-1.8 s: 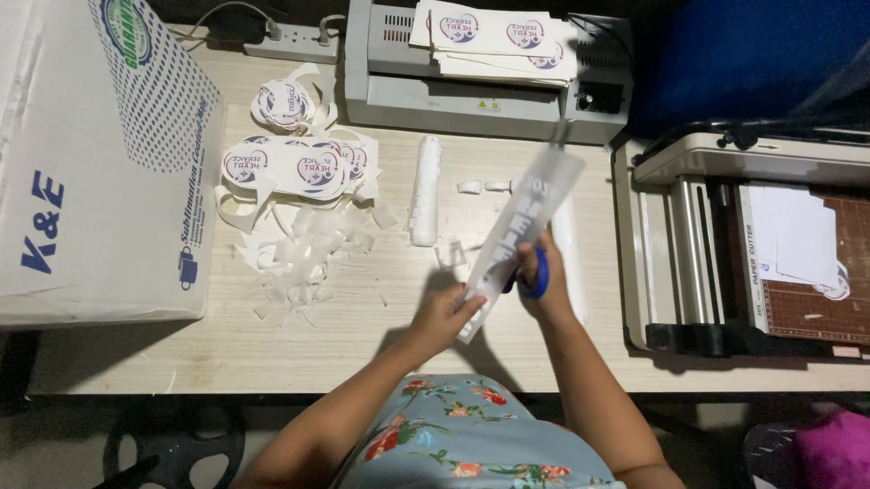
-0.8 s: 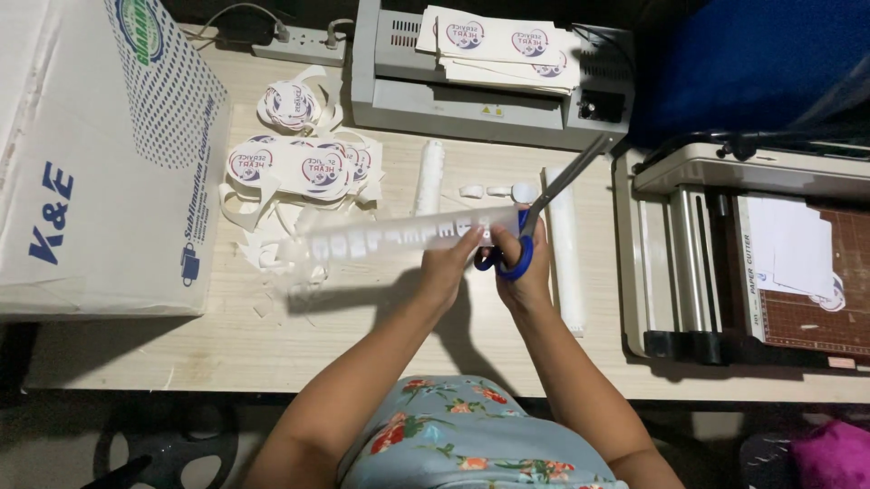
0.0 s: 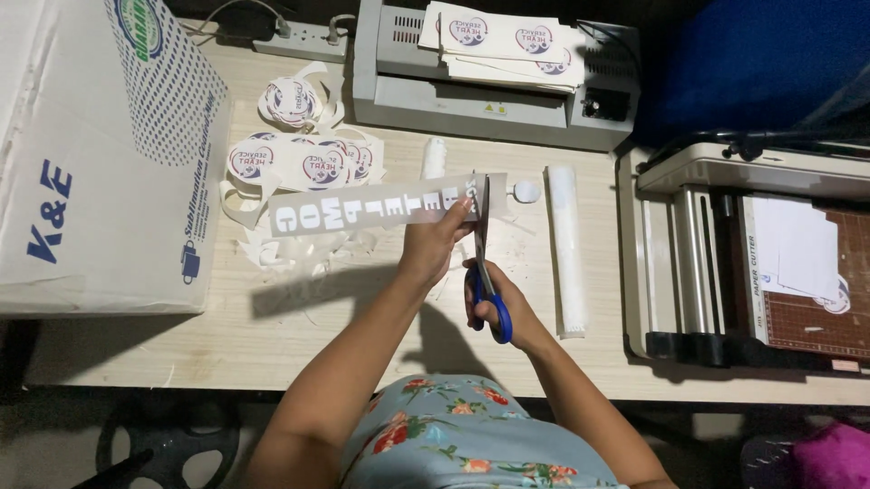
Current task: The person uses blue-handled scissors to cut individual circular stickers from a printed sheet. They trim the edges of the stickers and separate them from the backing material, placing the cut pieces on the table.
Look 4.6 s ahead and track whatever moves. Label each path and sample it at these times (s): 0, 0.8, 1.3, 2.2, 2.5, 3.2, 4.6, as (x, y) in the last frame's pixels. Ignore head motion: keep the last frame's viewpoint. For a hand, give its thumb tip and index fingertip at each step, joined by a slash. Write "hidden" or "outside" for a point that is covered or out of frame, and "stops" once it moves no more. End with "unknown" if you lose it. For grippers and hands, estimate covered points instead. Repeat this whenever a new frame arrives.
blue-handled scissors: (483, 265) (471, 279) (492, 261) (538, 208) (527, 208) (476, 278) (491, 264)
translucent strip with white lettering: (386, 209) (370, 222) (379, 216) (502, 195) (474, 161) (457, 118) (487, 166)
left hand: (466, 201)/(469, 195) (456, 215)/(457, 210) (441, 225)/(437, 219) (458, 245)/(457, 253) (481, 238)/(473, 245) (465, 206)/(456, 219) (481, 244)/(481, 247)
right hand: (484, 308)/(463, 264) (456, 307)/(456, 282) (471, 289)/(470, 257) (505, 222)/(524, 202) (499, 222)/(514, 197) (475, 315)/(455, 274) (484, 286)/(468, 262)

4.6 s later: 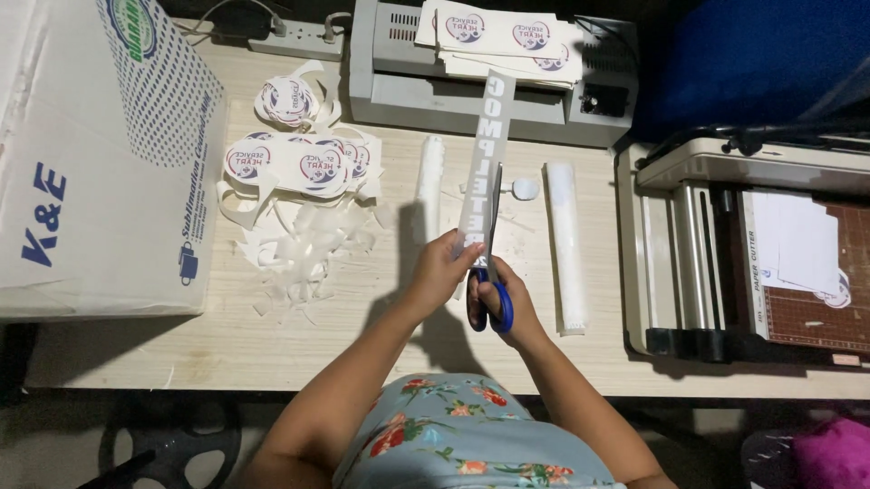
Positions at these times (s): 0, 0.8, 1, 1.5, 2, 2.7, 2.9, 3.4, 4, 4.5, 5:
blue-handled scissors: (491, 264) (497, 253) (497, 252) (503, 245) (498, 248) (519, 220) (534, 203) (483, 292) (480, 283) stops
translucent strip with white lettering: (487, 166) (488, 197) (486, 205) (491, 224) (477, 246) (451, 224) (441, 227) (406, 208) (411, 210) (404, 212) (400, 214)
left hand: (482, 244)/(481, 247) (482, 273)/(485, 274) (482, 276)/(486, 276) (482, 292)/(481, 295) (471, 303)/(475, 302) (462, 251)/(471, 249) (470, 244)/(472, 244) (459, 215)/(465, 212) stops
right hand: (485, 286)/(468, 261) (487, 268)/(474, 251) (486, 266)/(476, 249) (496, 254)/(484, 241) (488, 257)/(479, 256) (489, 245)/(497, 213) (503, 235)/(510, 195) (482, 348)/(463, 277) (476, 331)/(461, 278) (456, 322)/(462, 285) (456, 320)/(461, 288)

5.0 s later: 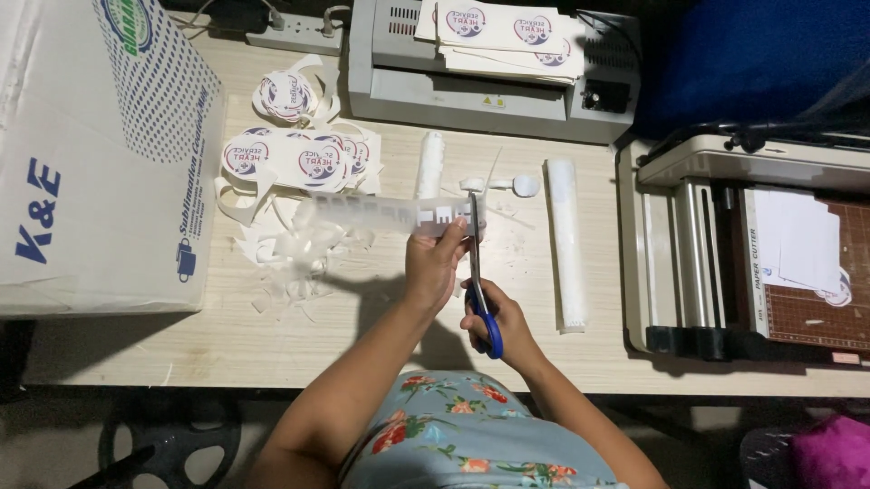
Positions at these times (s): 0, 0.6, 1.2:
blue-handled scissors: (477, 283) (513, 238) (545, 221)
translucent strip with white lettering: (400, 213) (415, 228) (403, 261)
small translucent cut label piece: hidden (483, 245) (503, 233)
left hand: (461, 220)/(467, 216) (468, 242)/(470, 236) (447, 257)/(448, 258)
right hand: (457, 320)/(461, 287) (475, 259)/(493, 229) (511, 238)/(529, 214)

